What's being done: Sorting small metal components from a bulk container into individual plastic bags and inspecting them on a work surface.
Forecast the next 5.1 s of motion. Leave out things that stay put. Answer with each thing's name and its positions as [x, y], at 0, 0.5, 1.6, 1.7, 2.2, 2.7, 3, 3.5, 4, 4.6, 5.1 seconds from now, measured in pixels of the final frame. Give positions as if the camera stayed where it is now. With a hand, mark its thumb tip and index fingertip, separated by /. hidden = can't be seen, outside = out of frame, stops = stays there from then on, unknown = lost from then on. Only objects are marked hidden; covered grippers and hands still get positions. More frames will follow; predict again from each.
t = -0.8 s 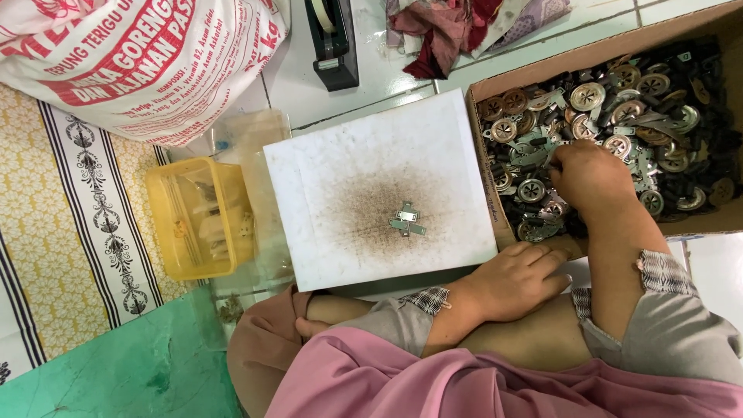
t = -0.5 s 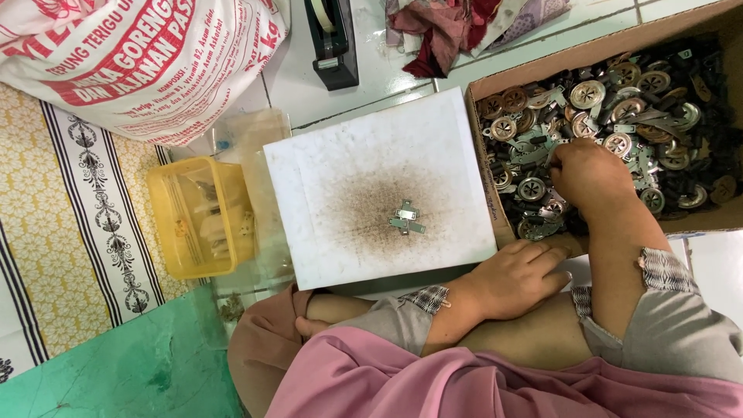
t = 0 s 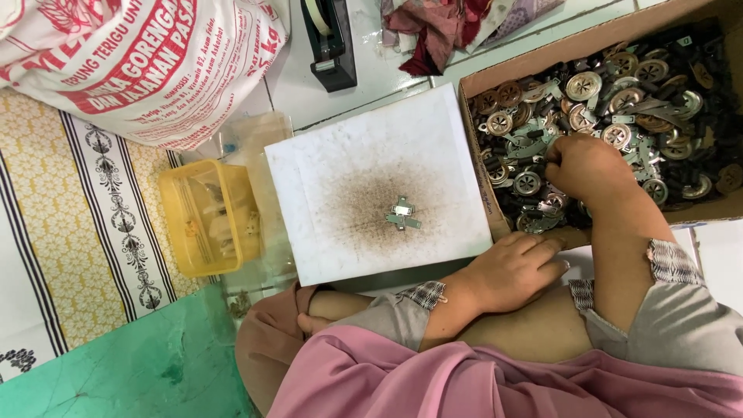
small flat metal clip: hidden hidden [540, 165] [538, 166] [524, 206] [520, 207] [523, 215] [521, 219] [522, 220] [522, 220] hidden
left hand: [558, 268]/[559, 264] [559, 273]/[571, 259] [562, 266]/[574, 244] [561, 267]/[573, 245] [516, 219]/[517, 211] [512, 215]/[509, 210] [517, 218]/[515, 217] stops
right hand: [555, 168]/[555, 164] [558, 163]/[555, 155] [551, 169]/[547, 164] [550, 170]/[545, 165] [542, 209]/[524, 201] [533, 211]/[522, 201] [626, 148]/[624, 134] [643, 156]/[643, 147] [647, 137]/[633, 127] [605, 162]/[601, 151] [630, 144]/[616, 139]

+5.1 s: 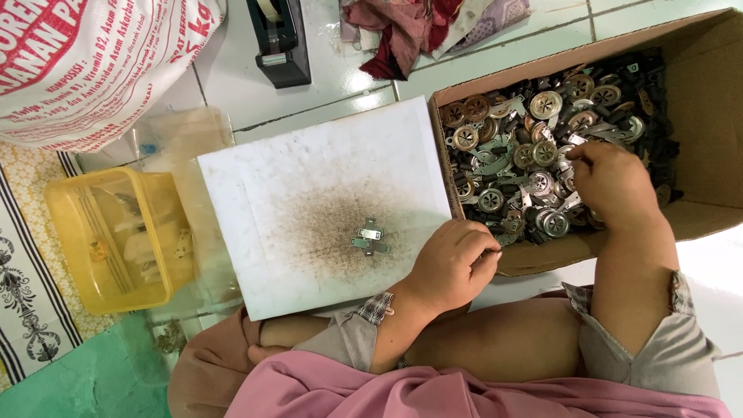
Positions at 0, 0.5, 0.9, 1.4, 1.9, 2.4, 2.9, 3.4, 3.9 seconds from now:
small flat metal clip: hidden hidden hidden hidden hidden hidden hidden [355, 237] [344, 224]
small flat metal clip: hidden hidden hidden hidden hidden [549, 173] [493, 239] [366, 241] [352, 226]
left hand: [493, 251]/[494, 249] [492, 249]/[493, 248] [492, 251]/[493, 251] [492, 252]/[493, 251] [492, 252]/[493, 252] [497, 253]/[494, 252] [475, 262]/[478, 263] [347, 236]/[344, 225] [348, 231]/[342, 220]
right hand: [585, 164]/[571, 157] [602, 169]/[590, 161] [566, 176]/[582, 171] [564, 176]/[580, 172] [558, 178]/[577, 172] [549, 180]/[567, 178] [502, 225]/[511, 225] [369, 227]/[364, 217] [360, 231]/[354, 227]

